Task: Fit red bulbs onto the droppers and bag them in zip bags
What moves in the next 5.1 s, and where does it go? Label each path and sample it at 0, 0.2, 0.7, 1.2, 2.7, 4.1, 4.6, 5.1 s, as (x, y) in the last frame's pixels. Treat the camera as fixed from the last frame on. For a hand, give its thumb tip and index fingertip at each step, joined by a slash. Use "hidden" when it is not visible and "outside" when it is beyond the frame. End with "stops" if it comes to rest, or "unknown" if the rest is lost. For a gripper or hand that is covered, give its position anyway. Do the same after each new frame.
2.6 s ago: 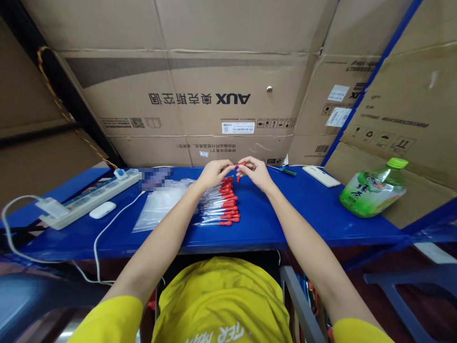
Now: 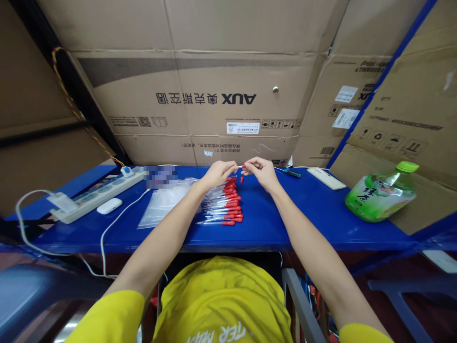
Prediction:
red rubber bulb: (243, 167) (243, 166) (243, 167) (242, 166) (241, 169) (237, 173) (231, 179) hidden
clear dropper tube: (236, 167) (235, 166) (235, 167) (234, 167) (233, 169) (225, 176) (220, 183) hidden
left hand: (238, 167)/(235, 175) (239, 167)/(235, 175) (239, 167)/(235, 175) (237, 167)/(234, 171) (239, 169)/(238, 171) (225, 166)/(226, 169) (224, 178)/(225, 179) (217, 177)/(222, 175)
right hand: (244, 164)/(245, 165) (244, 164)/(245, 166) (243, 165)/(245, 166) (245, 164)/(244, 164) (243, 167)/(244, 167) (235, 173)/(236, 171) (233, 172)/(233, 177) (247, 173)/(245, 171)

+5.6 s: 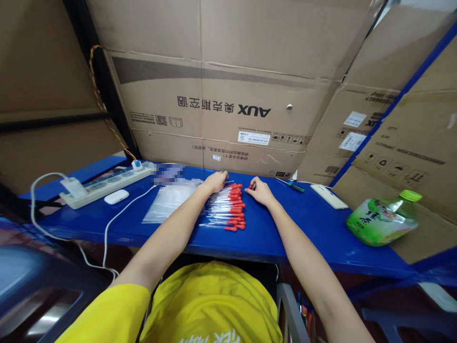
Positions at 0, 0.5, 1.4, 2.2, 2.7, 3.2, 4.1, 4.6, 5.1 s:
red rubber bulb: (251, 188) (250, 186) (253, 175) (253, 174) (251, 176) stops
clear dropper tube: (228, 181) (227, 181) (244, 173) stops
left hand: (223, 181)/(227, 179) (222, 182)/(225, 180) (245, 173)/(244, 179) (248, 176)/(245, 180) (248, 179)/(243, 182) (246, 178)/(244, 180) (245, 179)/(243, 182) (248, 177)/(246, 181) (249, 178)/(246, 181)
right hand: (246, 190)/(250, 187) (246, 191)/(245, 189) (251, 173)/(252, 174) (250, 174)/(249, 174) (249, 176)/(248, 175) (248, 178)/(247, 176) (251, 174)/(252, 176) stops

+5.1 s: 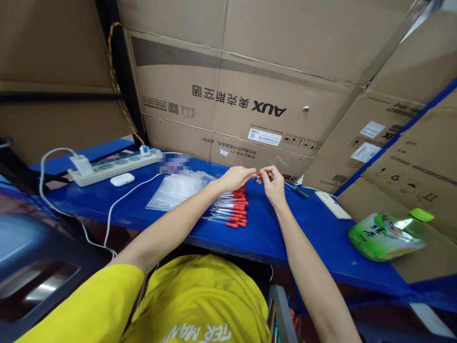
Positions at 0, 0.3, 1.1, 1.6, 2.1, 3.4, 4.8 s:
red rubber bulb: (259, 174) (259, 173) (260, 172) (259, 172) (262, 171) (260, 175) (241, 184)
clear dropper tube: (252, 173) (251, 172) (252, 172) (251, 171) (253, 173) (253, 174) (227, 185)
left hand: (255, 177)/(252, 180) (254, 174)/(252, 175) (253, 173)/(250, 177) (254, 173)/(251, 178) (253, 173)/(252, 176) (255, 175)/(251, 180) (236, 166)/(238, 165)
right hand: (261, 170)/(261, 173) (260, 170)/(260, 170) (261, 170)/(261, 172) (260, 170)/(260, 172) (261, 172)/(261, 171) (260, 173)/(260, 174) (239, 182)/(239, 182)

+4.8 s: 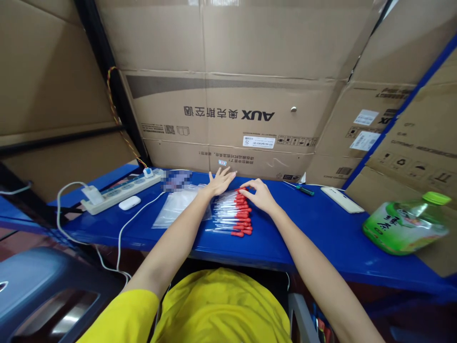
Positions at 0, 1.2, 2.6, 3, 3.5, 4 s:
clear zip bag: hidden hidden (240, 179) (243, 169) (246, 165) (252, 172)
left hand: (235, 175)/(237, 172) (248, 177)/(249, 169) (241, 174)/(243, 175) (248, 175)/(245, 178) (244, 177)/(243, 180) (248, 182)/(245, 185)
right hand: (240, 190)/(240, 190) (249, 183)/(248, 176) (247, 180)/(243, 179) (251, 178)/(248, 177) (245, 179)/(247, 176) (250, 177)/(250, 182)

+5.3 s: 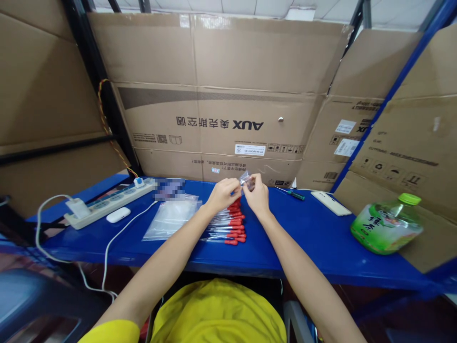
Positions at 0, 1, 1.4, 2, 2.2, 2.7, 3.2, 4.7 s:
clear zip bag: (244, 181) (238, 184) (231, 179) (227, 187) (225, 187) (223, 184) (210, 181) (195, 208)
left hand: (240, 189)/(235, 195) (233, 178)/(223, 178) (217, 163)/(230, 171) (222, 173)/(225, 175) (223, 172)/(225, 175) (225, 173)/(229, 175) (214, 174)/(213, 174) (191, 197)/(189, 196)
right hand: (246, 185)/(248, 182) (247, 182)/(249, 176) (245, 185)/(245, 184) (238, 193)/(235, 188) (233, 191)/(233, 188) (234, 189)/(233, 187) (234, 191)/(233, 186) (246, 217)/(242, 217)

